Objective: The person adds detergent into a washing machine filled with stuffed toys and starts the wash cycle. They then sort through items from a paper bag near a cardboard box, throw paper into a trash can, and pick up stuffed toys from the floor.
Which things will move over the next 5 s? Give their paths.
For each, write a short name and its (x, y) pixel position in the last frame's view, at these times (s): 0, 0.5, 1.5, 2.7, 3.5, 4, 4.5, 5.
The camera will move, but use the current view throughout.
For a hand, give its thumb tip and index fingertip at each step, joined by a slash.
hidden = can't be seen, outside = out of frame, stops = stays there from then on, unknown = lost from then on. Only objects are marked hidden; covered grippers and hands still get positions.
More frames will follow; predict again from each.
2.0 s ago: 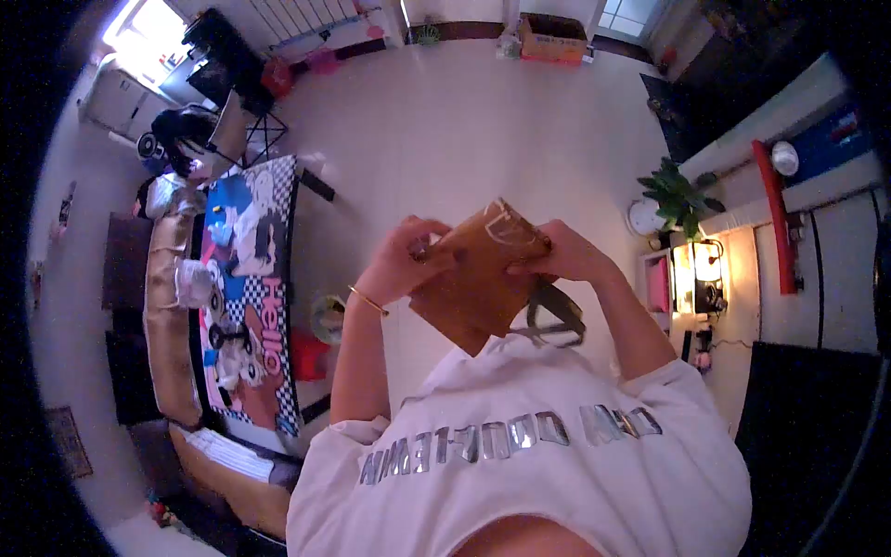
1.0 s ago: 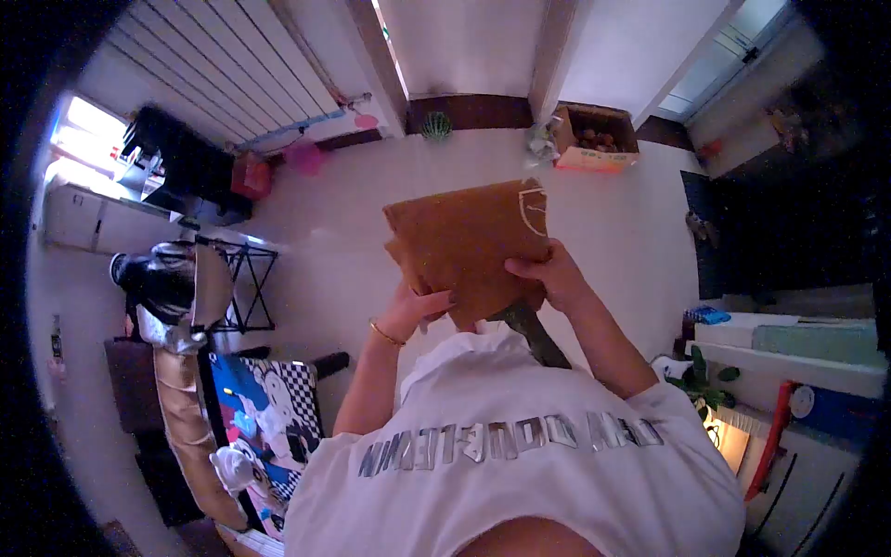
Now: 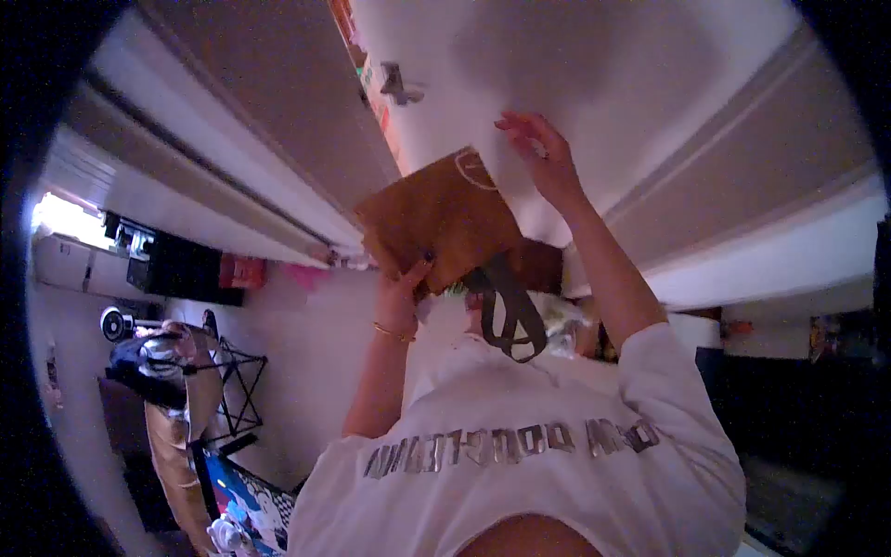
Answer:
brown bag with green straps: (440, 223) (427, 114) (406, 41) (237, 70) (231, 124) (239, 107) (236, 115) (228, 120)
white door with metal handle: (557, 91) (547, 29) outside hidden hidden hidden hidden hidden
crumpled white paper: hidden hidden (430, 54) (331, 50) (330, 50) (330, 46) (334, 51) (342, 51)
left hand: (426, 260)/(415, 239) (419, 125)/(407, 120) (414, 37)/(407, 44) (310, 52)/(307, 63) (322, 54)/(305, 68) (322, 51)/(306, 60) (323, 56)/(312, 65) (333, 54)/(321, 63)
right hand: (510, 135)/(505, 118) (473, 55)/(467, 48) (469, 30)/(483, 19) (257, 59)/(251, 60) (210, 121)/(210, 131) (270, 80)/(273, 84) (235, 119)/(239, 135) (227, 120)/(230, 133)

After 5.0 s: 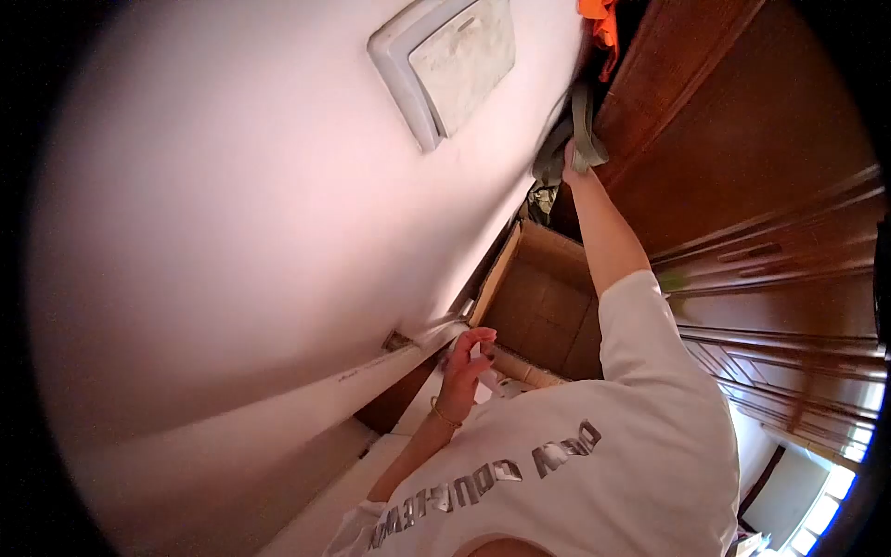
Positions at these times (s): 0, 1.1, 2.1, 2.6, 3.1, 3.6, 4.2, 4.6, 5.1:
white door with metal handle: hidden outside outside outside outside (337, 531) (337, 531) hidden hidden
crumpled white paper: (482, 379) (348, 462) (404, 486) hidden hidden hidden (179, 171) (180, 134) (180, 119)
left hand: (487, 363)/(490, 334) (349, 453)/(367, 442) (413, 494)/(435, 495) (422, 469)/(446, 493) (367, 404)/(388, 427) (273, 348)/(280, 350) (181, 175)/(183, 156) (181, 133)/(183, 125) (178, 122)/(179, 121)
right hand: (574, 131)/(563, 135) (539, 531)/(548, 532) (518, 518)/(533, 517) (435, 483)/(449, 491) (381, 427)/(393, 427) (340, 389)/(361, 406) (176, 182)/(185, 171) (181, 138)/(185, 133) (181, 118)/(183, 118)

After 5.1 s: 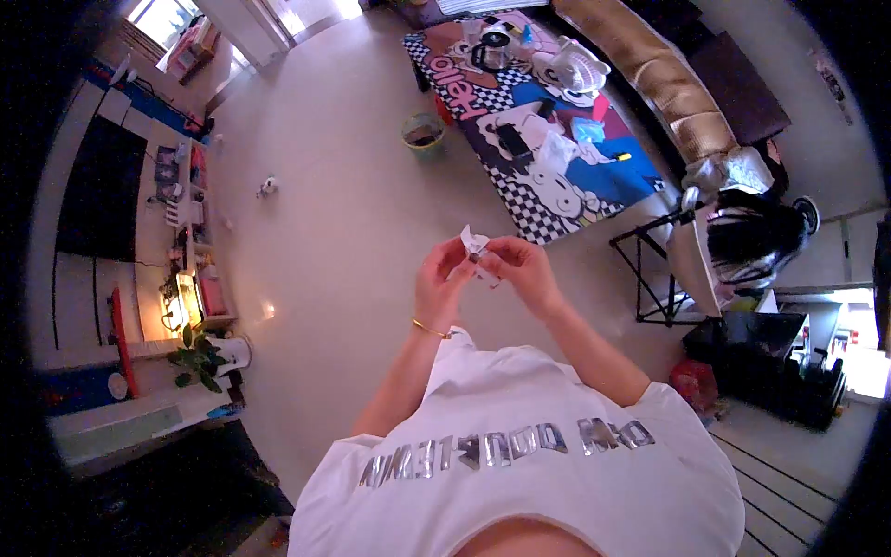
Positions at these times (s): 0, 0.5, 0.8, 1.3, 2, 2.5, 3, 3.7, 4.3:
crumpled white paper: (476, 249) (397, 102) (395, 80) (413, 106) hidden hidden hidden hidden hidden
left hand: (470, 263)/(465, 242) (391, 107)/(392, 101) (393, 91)/(388, 86) (395, 116)/(392, 114) (388, 137)/(387, 137) (336, 118)/(333, 116) (244, 136)/(244, 134) (182, 161)/(182, 162) (193, 192)/(195, 192)
right hand: (485, 259)/(483, 251) (401, 102)/(404, 101) (399, 81)/(403, 77) (418, 104)/(422, 99) (425, 131)/(428, 129) (391, 117)/(393, 115) (274, 109)/(277, 110) (200, 118)/(203, 120) (209, 163)/(210, 167)

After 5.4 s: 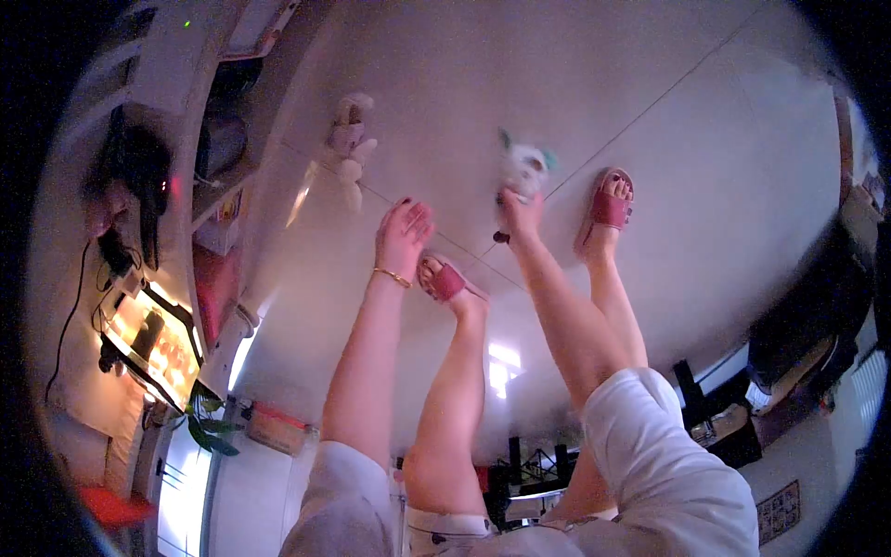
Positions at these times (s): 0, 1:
plush sheep with green horns: (521, 174) (370, 286)
left hand: (403, 207)/(408, 201) (387, 285)/(392, 274)
right hand: (501, 194)/(517, 185) (349, 156)/(321, 156)

